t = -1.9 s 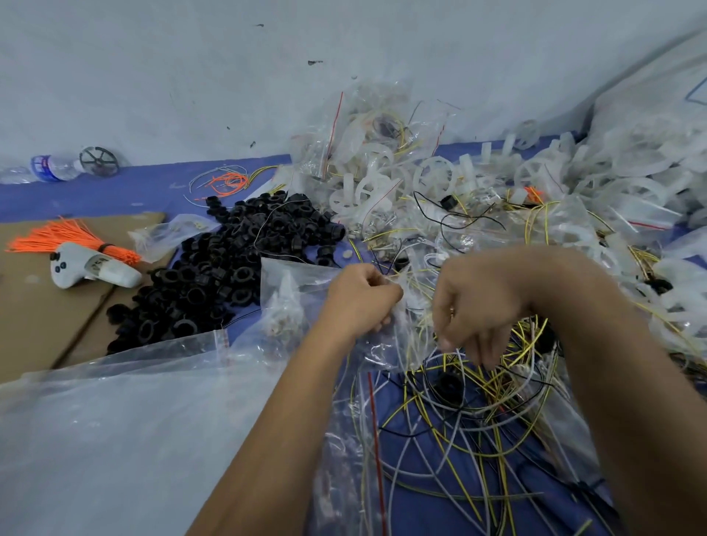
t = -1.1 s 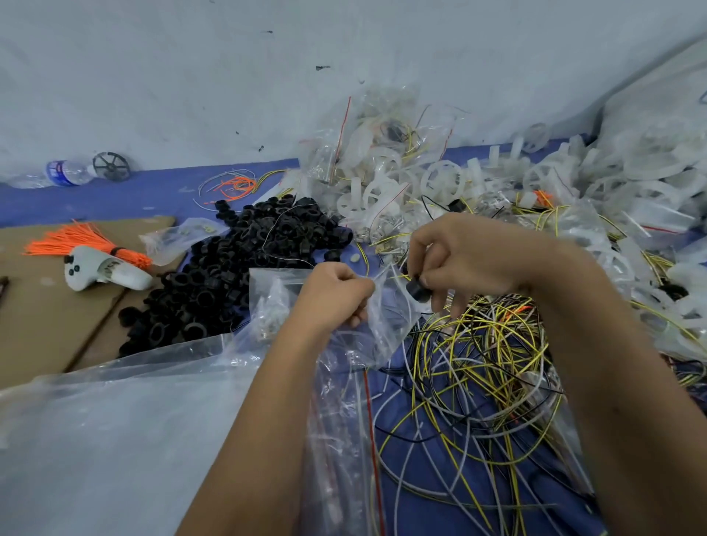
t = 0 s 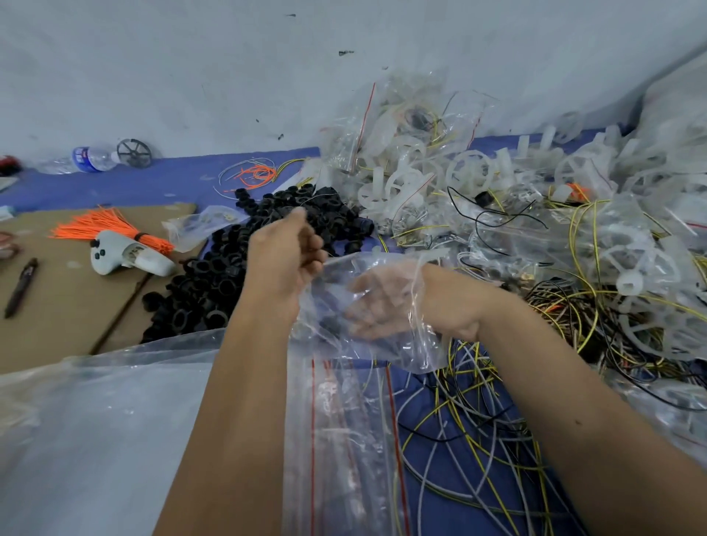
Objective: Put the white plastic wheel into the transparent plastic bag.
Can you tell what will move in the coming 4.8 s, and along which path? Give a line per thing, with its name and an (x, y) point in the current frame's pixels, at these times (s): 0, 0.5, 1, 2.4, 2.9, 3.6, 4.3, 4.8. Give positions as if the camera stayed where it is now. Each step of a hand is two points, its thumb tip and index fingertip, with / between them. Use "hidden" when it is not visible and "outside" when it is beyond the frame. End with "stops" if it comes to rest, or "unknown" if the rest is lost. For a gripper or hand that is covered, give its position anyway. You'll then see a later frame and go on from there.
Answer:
transparent plastic bag: (359, 312) (353, 325) (343, 314) (342, 306) (327, 304) (334, 302) stops
yellow wire coil: (503, 354) (503, 354) (503, 354) (503, 354) (503, 354) (507, 336) (512, 266) (505, 170)
small zip bag of metal parts: (481, 256) (481, 256) hidden (476, 243) (476, 222) (494, 239) stops
left hand: (301, 210)/(311, 231) (255, 206)/(267, 224) (337, 253)/(335, 282) (431, 273)/(417, 281) (402, 292)/(397, 294) (387, 285)/(390, 270) (466, 263)/(472, 287) (438, 218)/(446, 249)
right hand: (376, 322)/(353, 307) (367, 340)/(372, 344) (397, 285)/(390, 294) (523, 217)/(520, 210) (448, 264)/(437, 257) (478, 330)/(454, 308) (464, 251)/(460, 248) (495, 142)/(470, 164)

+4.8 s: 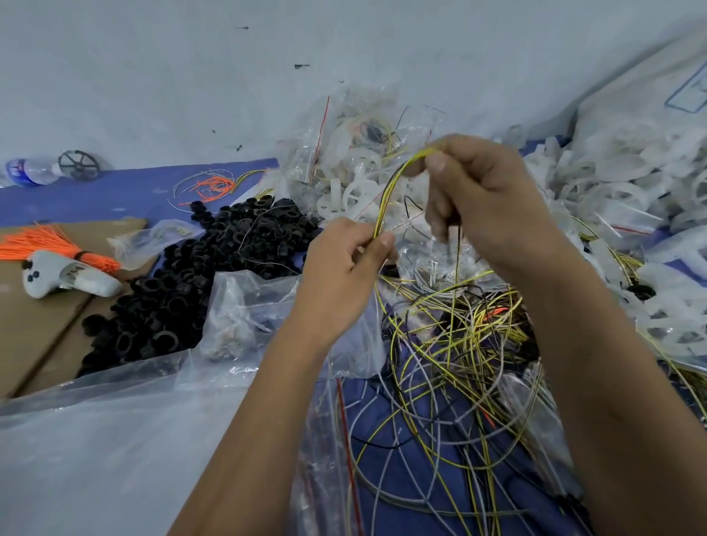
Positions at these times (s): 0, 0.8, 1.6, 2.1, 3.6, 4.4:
yellow wire coil: (409, 193) (482, 167) (558, 79) (596, 92) (341, 184) (471, 93)
left hand: (385, 230)/(394, 259) (404, 293)/(406, 309) (428, 343)/(428, 334) (402, 339)/(383, 338) (332, 203)/(350, 202) (357, 263)/(349, 283)
right hand: (431, 158)/(409, 178) (505, 146)/(490, 168) (626, 86)/(575, 106) (630, 134)/(586, 143) (382, 189)/(363, 228) (451, 134)/(460, 171)

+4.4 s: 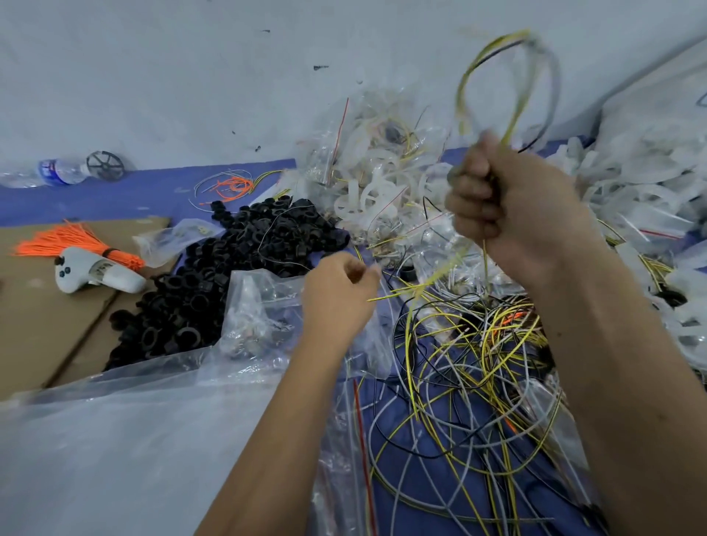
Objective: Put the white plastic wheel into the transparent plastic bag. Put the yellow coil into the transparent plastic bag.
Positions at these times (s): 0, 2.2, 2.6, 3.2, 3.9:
yellow wire coil: (499, 94) hidden hidden hidden (354, 234)

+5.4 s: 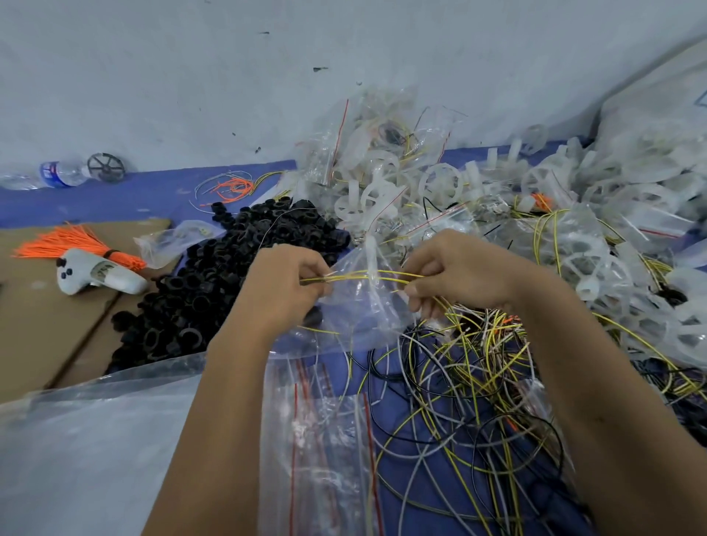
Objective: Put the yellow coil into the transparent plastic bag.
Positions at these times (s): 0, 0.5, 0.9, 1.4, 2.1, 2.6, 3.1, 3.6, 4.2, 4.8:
transparent plastic bag: (337, 307) (324, 302) (339, 297) (318, 303) (325, 303) (324, 304) (329, 301) (333, 301) (333, 313) (302, 304)
yellow wire coil: (362, 279) (378, 277) (399, 293) (301, 310) (344, 308) (306, 308) (308, 304) (314, 300) (312, 311) (302, 302)
left hand: (327, 289)/(332, 286) (390, 258)/(367, 272) (396, 285)/(396, 289) (362, 271)/(359, 277) (369, 277)/(355, 291) (366, 280)/(362, 292) (362, 257)/(360, 270) (426, 262)/(417, 272) (413, 253)/(405, 268) (310, 277)/(314, 286)
right hand: (409, 289)/(403, 296) (393, 256)/(394, 277) (425, 246)/(421, 266) (398, 293)/(384, 285) (399, 262)/(407, 245) (406, 321)/(383, 299) (393, 263)/(395, 259) (401, 306)/(392, 295) (387, 325)/(364, 303) (397, 324)/(383, 326)

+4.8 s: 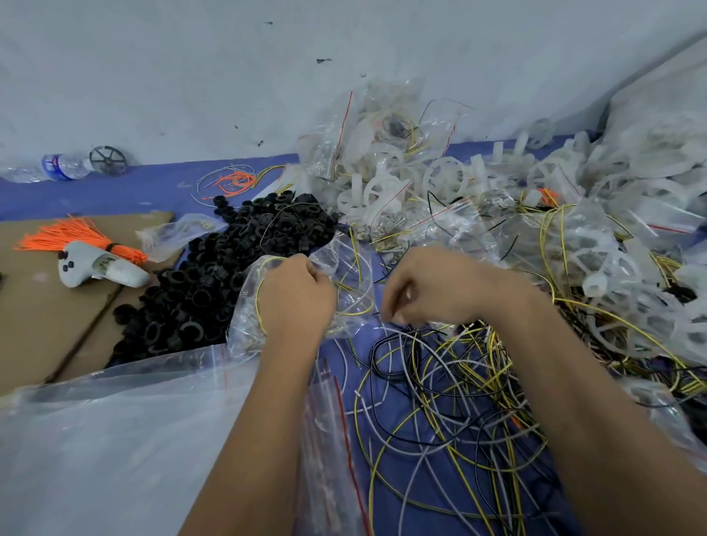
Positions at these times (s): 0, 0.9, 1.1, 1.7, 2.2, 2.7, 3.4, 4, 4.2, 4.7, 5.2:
transparent plastic bag: (304, 298) (304, 309) (309, 307) (310, 306) (310, 306) (310, 306) (310, 306) (327, 297) stops
yellow wire coil: (304, 296) (290, 301) (300, 298) (312, 298) (312, 298) (312, 298) (312, 298) (334, 300) (330, 301) (302, 288) (312, 296)
black wire coil: (400, 354) (422, 254) (429, 254) (364, 237) (407, 245) (447, 223) (527, 159) (483, 119) (435, 167) (401, 281) (361, 296)
left hand: (312, 272)/(316, 280) (399, 235)/(395, 257) (409, 256)/(397, 272) (335, 235)/(344, 251) (383, 234)/(379, 255) (406, 304)/(403, 306) (407, 240)/(407, 276) (352, 262)/(352, 273) (349, 258)/(348, 266) (391, 240)/(385, 255) (414, 252)/(407, 265)
right hand: (399, 320)/(386, 321) (416, 237)/(410, 229) (420, 236)/(419, 232) (479, 303)/(475, 299) (418, 233)/(412, 236) (461, 213)/(460, 216) (548, 150)/(536, 155) (506, 127)/(497, 127) (463, 164)/(452, 174) (408, 268)/(409, 282) (400, 285)/(374, 288)

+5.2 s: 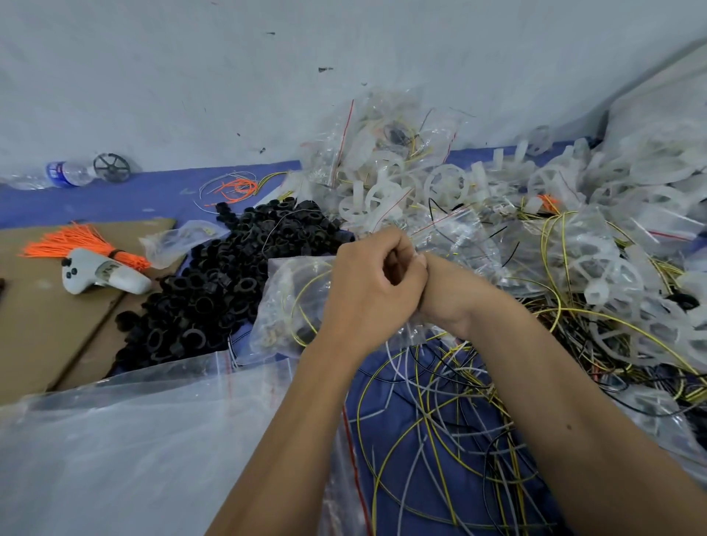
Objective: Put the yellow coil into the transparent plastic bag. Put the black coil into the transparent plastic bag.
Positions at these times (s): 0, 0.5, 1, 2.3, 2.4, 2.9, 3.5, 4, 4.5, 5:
transparent plastic bag: (329, 307) (337, 311) (335, 313) (338, 319) (338, 319) (336, 317) (338, 322) (339, 323) (323, 321) (325, 319)
yellow wire coil: (317, 306) (312, 304) (335, 324) (318, 321) (318, 321) (319, 315) (324, 322) (326, 323) (306, 319) (309, 319)
black wire coil: (363, 304) (322, 319) hidden hidden hidden hidden (332, 332) (339, 331) hidden hidden
small zip bag of metal parts: (462, 243) (462, 243) (462, 243) (462, 243) (462, 243) (462, 243) (462, 243) (450, 241) (447, 248) (447, 248)
left hand: (416, 259)/(409, 272) (437, 263)/(429, 282) (338, 263)/(333, 292) (377, 271)/(371, 284) (379, 268)/(373, 283) (399, 260)/(397, 275) (440, 296)/(426, 311) (440, 308)/(432, 316) (387, 295)/(382, 308) (399, 282)/(394, 299)
right hand: (402, 292)/(376, 295) (384, 311)/(377, 306) (418, 293)/(398, 280) (397, 262)/(399, 263) (391, 281)/(391, 283) (385, 301)/(357, 287) (462, 280)/(453, 278) (443, 307)/(446, 303) (450, 308)/(459, 310) (473, 317)/(462, 300)

